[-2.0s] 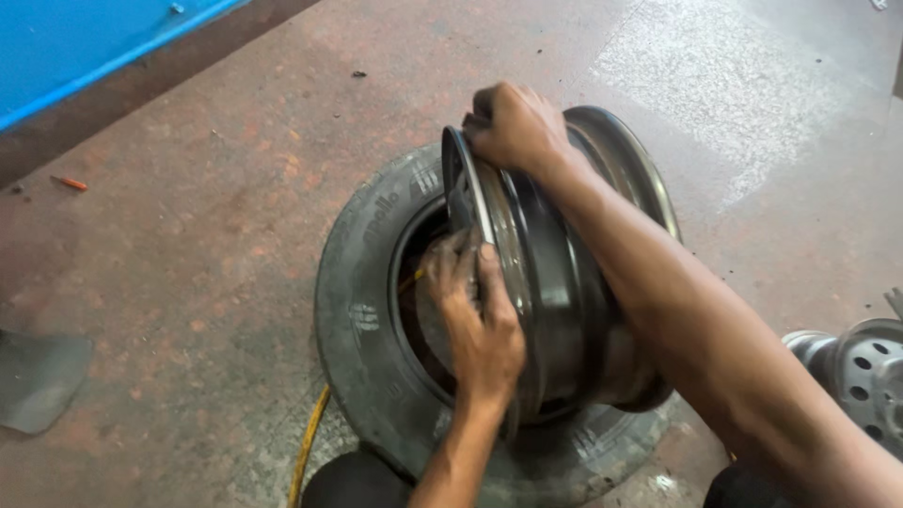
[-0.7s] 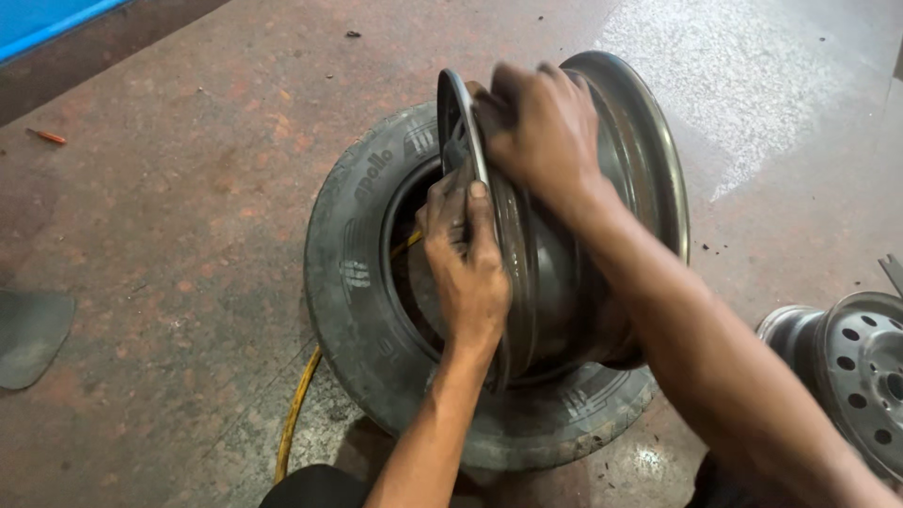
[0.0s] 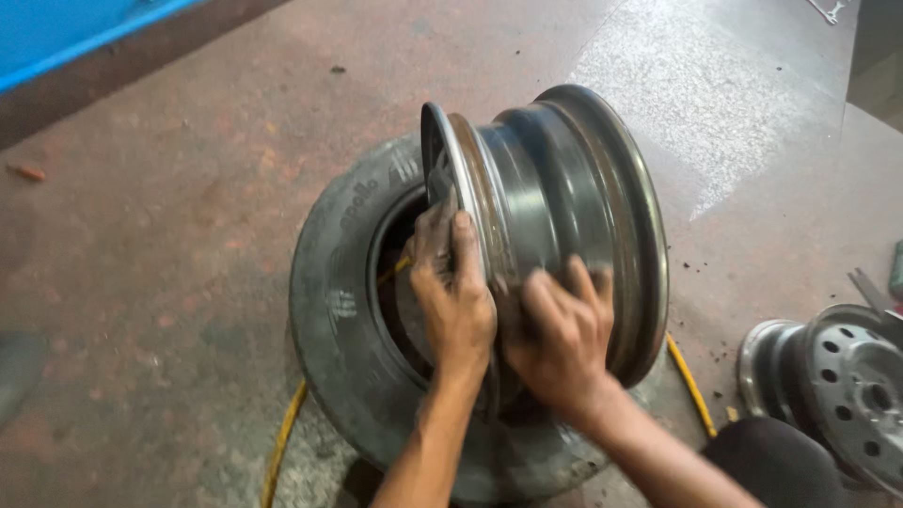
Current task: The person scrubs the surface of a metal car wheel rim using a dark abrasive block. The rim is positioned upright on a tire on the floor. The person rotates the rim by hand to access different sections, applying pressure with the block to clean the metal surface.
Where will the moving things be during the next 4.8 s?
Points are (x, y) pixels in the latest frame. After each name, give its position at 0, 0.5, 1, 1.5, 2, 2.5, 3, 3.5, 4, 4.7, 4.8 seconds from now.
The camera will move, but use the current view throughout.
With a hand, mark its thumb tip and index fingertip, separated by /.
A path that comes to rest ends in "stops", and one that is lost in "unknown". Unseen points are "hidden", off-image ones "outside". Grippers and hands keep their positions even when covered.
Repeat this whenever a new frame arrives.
dark abrasive block: (516, 305) (520, 270) (507, 191) (529, 303) (516, 269) (506, 182) (487, 113) (476, 104) (516, 200) (511, 172) (497, 140)
left hand: (459, 220)/(465, 194) (462, 220)/(467, 196) (472, 217)/(472, 196) (478, 221)/(473, 194) (478, 222)/(470, 200) (489, 234)/(480, 208) (492, 240)/(481, 211) (486, 235)/(481, 212) (485, 230)/(473, 197) stops
right hand: (501, 281)/(521, 295) (512, 257)/(528, 227) (507, 221)/(525, 192) (509, 279)/(530, 252) (503, 250)/(522, 243) (495, 181)/(513, 179) (474, 129)/(491, 124) (473, 107)/(490, 110) (501, 185)/(512, 156) (497, 168)/(508, 158) (495, 151)/(501, 134)

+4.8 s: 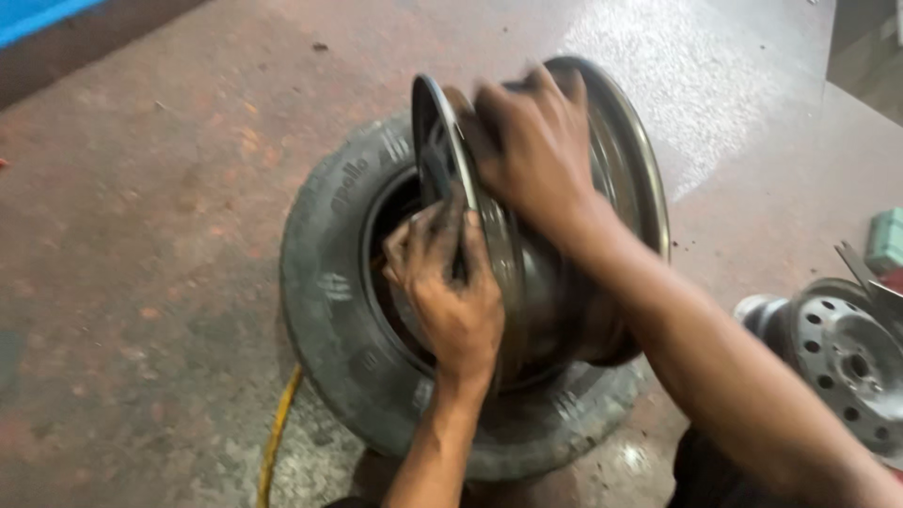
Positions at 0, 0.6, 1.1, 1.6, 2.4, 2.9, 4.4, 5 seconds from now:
dark steel wheel rim: (542, 226) (545, 222) (541, 215) (540, 213) (553, 223) (555, 245) (537, 212) (539, 212)
dark abrasive block: (483, 124) (507, 222) (518, 243) (527, 243) (510, 193) (473, 138) (521, 279) (494, 117)
left hand: (477, 223)/(464, 192) (481, 230)/(472, 200) (481, 229)/(466, 199) (480, 226)/(472, 197) (484, 218)/(465, 188) (490, 329)/(454, 285) (489, 252)/(476, 206) (486, 249)/(475, 203)
right hand: (480, 137)/(486, 118) (493, 194)/(508, 191) (495, 221)/(515, 213) (517, 231)/(532, 230) (501, 195)/(513, 184) (465, 142)/(469, 134) (508, 258)/(517, 253) (491, 123)/(500, 101)

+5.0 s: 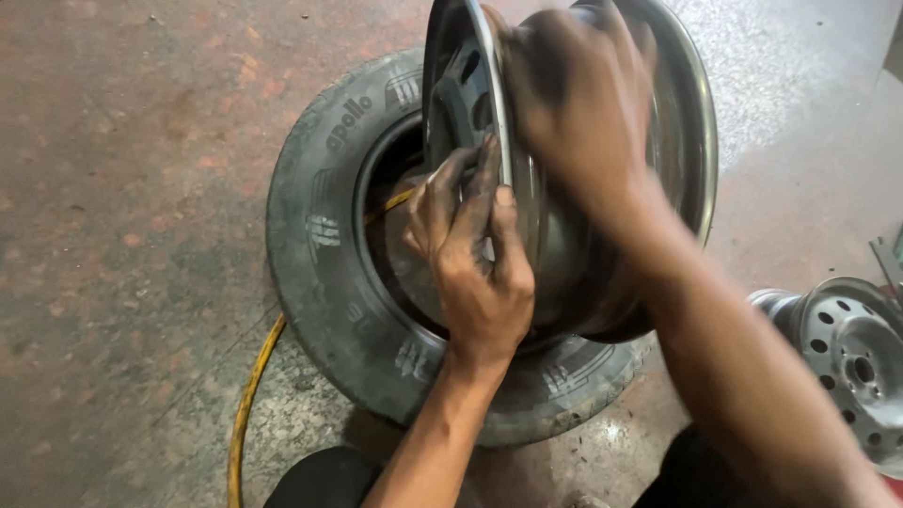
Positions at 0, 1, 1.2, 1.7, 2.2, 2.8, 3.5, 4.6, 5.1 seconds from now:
dark steel wheel rim: (570, 169) (600, 202) (602, 195) (607, 198) (607, 207) (612, 199) (605, 215) (589, 181) (574, 203)
dark abrasive block: (531, 59) (563, 171) (572, 195) (559, 62) (552, 79) (580, 227) (551, 61) (553, 232) (520, 58)
left hand: (508, 202)/(500, 152) (518, 181)/(507, 103) (524, 176)/(507, 91) (532, 171)/(520, 96) (526, 186)/(521, 110) (542, 179)/(542, 97) (486, 61)/outside (505, 159)/(507, 99) (495, 173)/(493, 110)
right hand: (526, 66)/(539, 42) (546, 173)/(593, 117) (549, 191)/(563, 177) (532, 57)/(551, 67) (532, 69)/(546, 74) (564, 206)/(572, 195) (538, 55)/(550, 42) (533, 211)/(551, 207) (497, 51)/(512, 26)

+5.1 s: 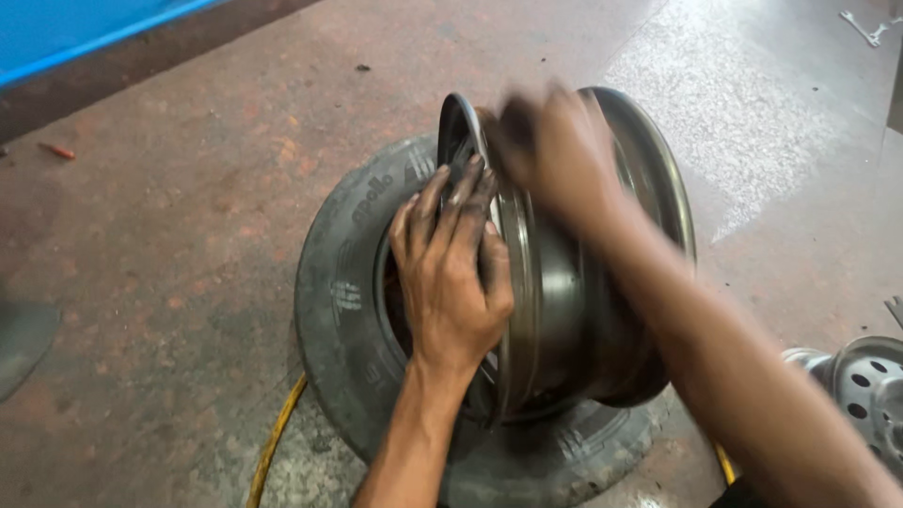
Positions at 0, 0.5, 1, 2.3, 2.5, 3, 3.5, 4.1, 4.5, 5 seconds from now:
dark abrasive block: (514, 127) (502, 114) (533, 172) (530, 209) (519, 165) (524, 174) (504, 106) (566, 158) (544, 239) (532, 316)
left hand: (486, 231)/(485, 175) (492, 218)/(482, 169) (491, 214)/(489, 165) (496, 223)/(482, 181) (494, 224)/(483, 181) (500, 232)/(486, 189) (512, 321)/(494, 265) (533, 256)/(519, 243) (492, 238)/(492, 188) (479, 242)/(476, 195)
right hand: (492, 122)/(506, 99) (496, 119)/(507, 119) (524, 187)/(533, 175) (509, 202)/(522, 162) (503, 166)/(516, 151) (518, 204)/(535, 168) (501, 100)/(509, 97) (573, 145)/(573, 139) (522, 224)/(537, 196) (518, 286)/(532, 266)

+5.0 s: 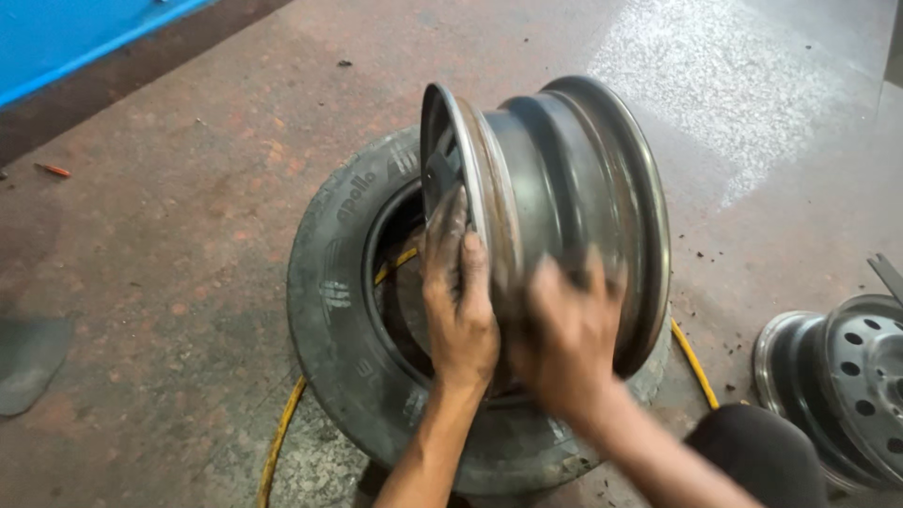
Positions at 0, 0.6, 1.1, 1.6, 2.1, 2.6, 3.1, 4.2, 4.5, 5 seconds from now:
dark steel wheel rim: (547, 237) (554, 243) (567, 244) (559, 243) (560, 244) (546, 243) (552, 245) (548, 236) (548, 241) (549, 244)
dark abrasive block: (525, 310) (527, 231) (522, 155) (538, 187) (536, 313) (522, 285) (516, 178) (537, 231) (533, 242) (525, 170)
left hand: (469, 240)/(465, 192) (487, 234)/(480, 188) (487, 210)/(473, 156) (492, 195)/(478, 142) (487, 196)/(470, 140) (481, 196)/(457, 129) (490, 203)/(460, 146) (488, 193)/(464, 143) (489, 201)/(469, 152) (487, 209)/(467, 154)
right hand: (510, 282)/(523, 261) (510, 206)/(527, 190) (513, 158)/(530, 149) (523, 183)/(537, 159) (517, 273)/(523, 270) (509, 249)/(520, 250) (507, 170)/(520, 172) (513, 213)/(535, 232) (518, 226)/(530, 228) (514, 170)/(523, 152)

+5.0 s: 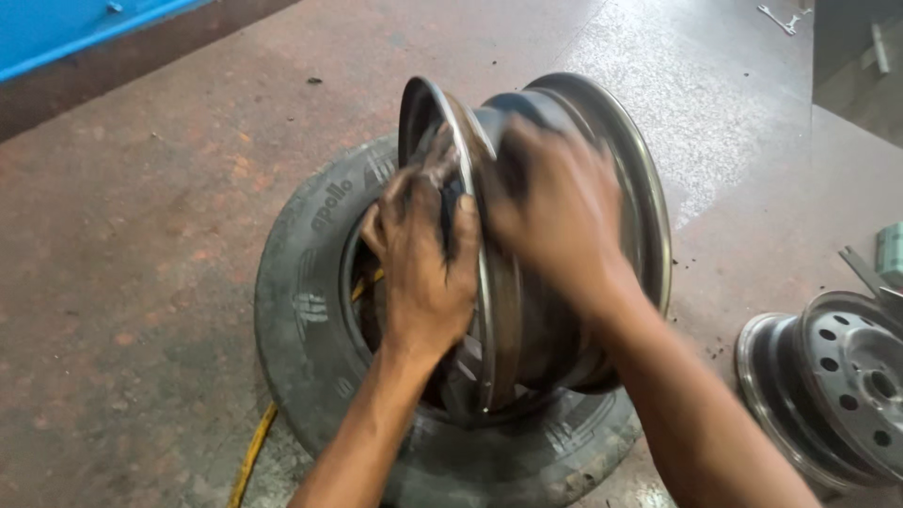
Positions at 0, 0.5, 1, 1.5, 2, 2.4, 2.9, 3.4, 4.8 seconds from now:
dark abrasive block: (508, 172) (495, 138) (523, 238) (515, 209) (502, 167) (508, 176) (526, 154) (530, 281) (509, 237)
right hand: (497, 172)/(504, 155) (491, 141)/(503, 142) (500, 228)/(525, 233) (499, 210)/(524, 159) (491, 171)/(507, 175) (492, 172)/(507, 143) (491, 149)/(508, 159) (500, 240)/(518, 251) (497, 255)/(518, 234)

